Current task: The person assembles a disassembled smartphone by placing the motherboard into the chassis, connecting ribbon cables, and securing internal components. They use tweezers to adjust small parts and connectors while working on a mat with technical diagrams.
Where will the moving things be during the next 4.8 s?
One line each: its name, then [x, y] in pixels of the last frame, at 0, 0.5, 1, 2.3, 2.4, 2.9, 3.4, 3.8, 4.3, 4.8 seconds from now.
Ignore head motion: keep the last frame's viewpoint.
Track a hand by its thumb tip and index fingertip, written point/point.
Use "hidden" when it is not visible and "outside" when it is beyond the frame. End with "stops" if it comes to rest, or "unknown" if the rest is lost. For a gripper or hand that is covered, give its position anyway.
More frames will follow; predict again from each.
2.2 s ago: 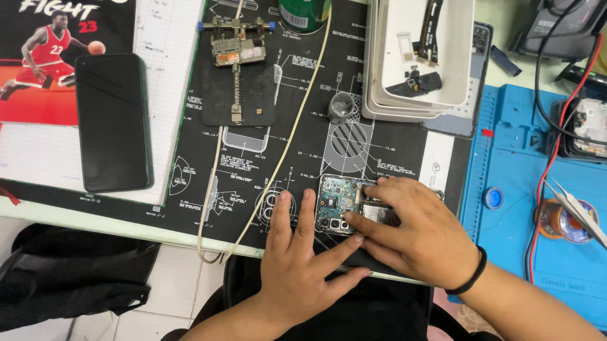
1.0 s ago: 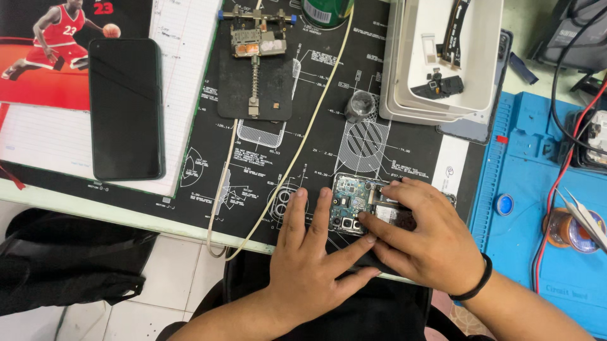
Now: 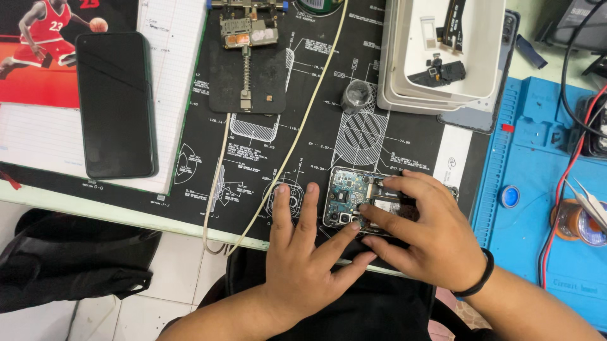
small square camera module: [433, 72] [433, 72] [433, 72] [433, 72] [433, 72] [435, 67] [436, 62] [539, 89] [382, 191] [343, 199]
left hand: [371, 257]/[353, 225] [370, 254]/[354, 225] [369, 257]/[353, 226] [358, 251]/[339, 238] [358, 251]/[338, 239] [357, 250]/[338, 237] [356, 248]/[336, 238] [358, 249]/[337, 239] [356, 245]/[336, 236] [355, 244]/[336, 235]
right hand: [370, 242]/[366, 211] [371, 238]/[365, 213] [366, 237]/[361, 214] [400, 223]/[395, 189] [458, 159]/[461, 134] [444, 60]/[442, 53] [448, 48]/[449, 45] [538, 92]/[527, 70] [402, 207]/[392, 201] [350, 210]/[346, 199]

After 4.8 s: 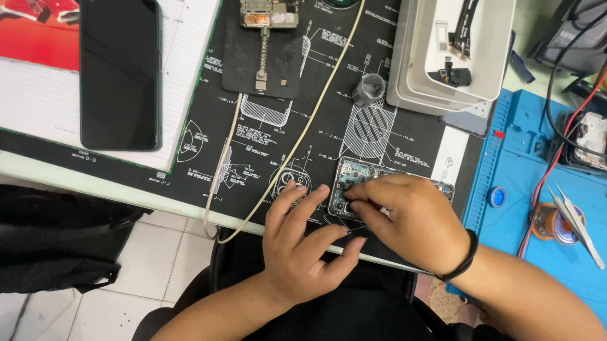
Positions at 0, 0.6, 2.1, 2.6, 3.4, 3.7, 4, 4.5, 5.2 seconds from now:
small square camera module: [345, 197] [354, 195] [352, 202] [353, 203] [354, 204] [353, 203] [357, 202] [346, 191] [377, 185]
left hand: [359, 242]/[340, 232] [356, 240]/[339, 228] [348, 196]/[330, 171] [348, 197]/[331, 171] [348, 197]/[331, 170] [347, 198]/[330, 170] [340, 191]/[322, 172] [335, 189]/[317, 172] [342, 193]/[324, 178]
right hand: [355, 207]/[352, 197] [364, 206]/[354, 191] [376, 223]/[357, 204] [378, 225]/[359, 204] [380, 227]/[358, 207] [378, 228]/[357, 207] [379, 218]/[363, 205] [362, 205]/[351, 196] [400, 199]/[403, 191]

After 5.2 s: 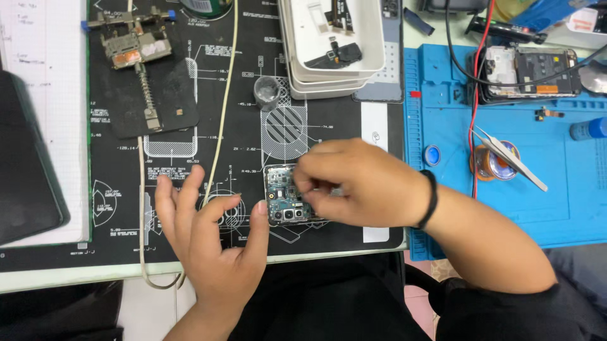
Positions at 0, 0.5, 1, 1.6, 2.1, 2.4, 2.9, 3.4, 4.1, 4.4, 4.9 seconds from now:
metal tweezers: [510, 159] [510, 159] [505, 165] [509, 126] [464, 140] [511, 136] [515, 134] [413, 173] [349, 173] stops
small square camera module: [298, 188] [396, 127] [394, 132] stops
left hand: [263, 207]/[236, 199] [268, 215]/[241, 205] [271, 219]/[243, 204] [271, 221]/[241, 206] [271, 220]/[241, 206] [272, 219]/[242, 205] [287, 230]/[247, 196] [293, 238]/[246, 179] [284, 235]/[240, 177] [280, 232]/[238, 177] [281, 229]/[238, 178]
right hand: [318, 196]/[317, 188] [404, 131]/[401, 121] [484, 136]/[492, 110] [507, 136]/[516, 122] [481, 152]/[470, 129] [516, 149]/[524, 128] [522, 150]/[530, 136] [408, 188]/[402, 173] [299, 201]/[298, 190] stops

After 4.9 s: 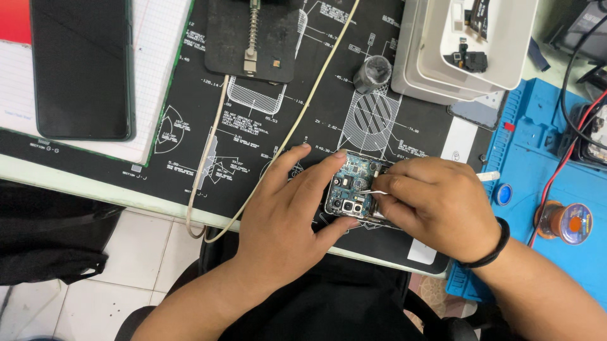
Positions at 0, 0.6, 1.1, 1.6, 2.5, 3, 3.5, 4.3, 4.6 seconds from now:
metal tweezers: [424, 186] [423, 185] [427, 185] [428, 185] [430, 188] [427, 192] [429, 199] [450, 199] [458, 200]
left hand: [355, 222]/[339, 155] [357, 222]/[344, 184] [355, 217]/[344, 185] [356, 216]/[345, 184] [357, 214]/[347, 184] [357, 205]/[348, 189] [359, 202]/[347, 195] [358, 197]/[346, 188] [359, 200]/[346, 189]
right hand: [379, 201]/[379, 189] [379, 200]/[381, 190] [379, 202]/[381, 188] [380, 203]/[380, 189] [377, 201]/[384, 193] [378, 202]/[385, 194] [385, 200]/[392, 191] [382, 196]/[377, 179] [382, 195]/[381, 183]

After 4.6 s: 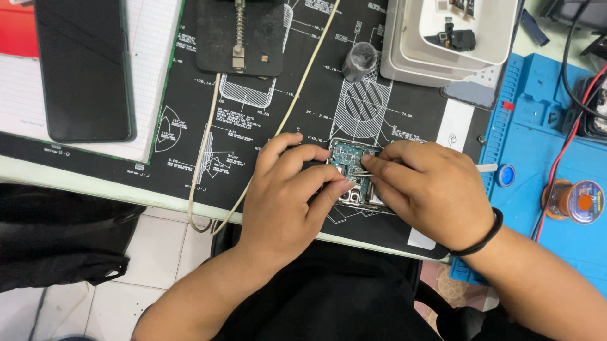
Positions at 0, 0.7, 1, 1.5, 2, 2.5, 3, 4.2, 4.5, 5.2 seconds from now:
metal tweezers: [420, 172] [516, 159] [573, 125] [536, 125] [540, 138] stops
small square camera module: [481, 139] [481, 139] [481, 139] [481, 139] [478, 148] [373, 184] [337, 184] [347, 184] stops
left hand: [348, 187]/[335, 177] [303, 128]/[292, 132] [286, 116]/[272, 96] [343, 215]/[327, 126] [347, 214]/[336, 142] [345, 216]/[333, 143] [343, 217]/[330, 142] [347, 213]/[340, 180] stops
right hand: [372, 181]/[370, 169] [505, 168]/[493, 137] [557, 137]/[555, 110] [512, 144]/[512, 126] [484, 154]/[487, 142] [380, 197]/[381, 182] [347, 196]/[340, 177] [377, 205]/[353, 185] [372, 211]/[352, 185] [376, 213]/[356, 187]

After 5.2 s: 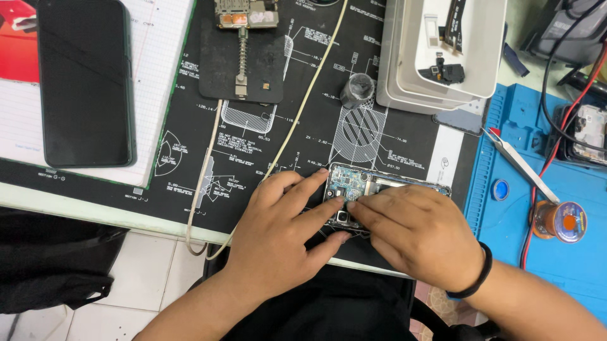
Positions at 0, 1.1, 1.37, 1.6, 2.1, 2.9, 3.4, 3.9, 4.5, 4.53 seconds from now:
small square camera module: [345, 204] [350, 207] [342, 218] [342, 218] [342, 218] [342, 218] [342, 218] [342, 218] hidden hidden
tiny black component with flex connector: [440, 60] [440, 60] [440, 60] [440, 60] [440, 60] [440, 60] [433, 118] [424, 192] [334, 189] [333, 189]
left hand: [345, 238]/[338, 200] [347, 240]/[329, 166] [347, 241]/[328, 166] [348, 242]/[329, 167] [349, 245]/[330, 178] [349, 245]/[328, 178] [350, 244]/[329, 179] [352, 243]/[327, 170] stops
right hand: [373, 232]/[353, 207] [371, 230]/[355, 210] [389, 213]/[374, 190] [372, 221]/[362, 188] [360, 231]/[354, 191] [468, 59]/[459, 46] [449, 48]/[449, 36] [439, 204]/[433, 189] [336, 202]/[341, 194] [336, 202]/[341, 193]

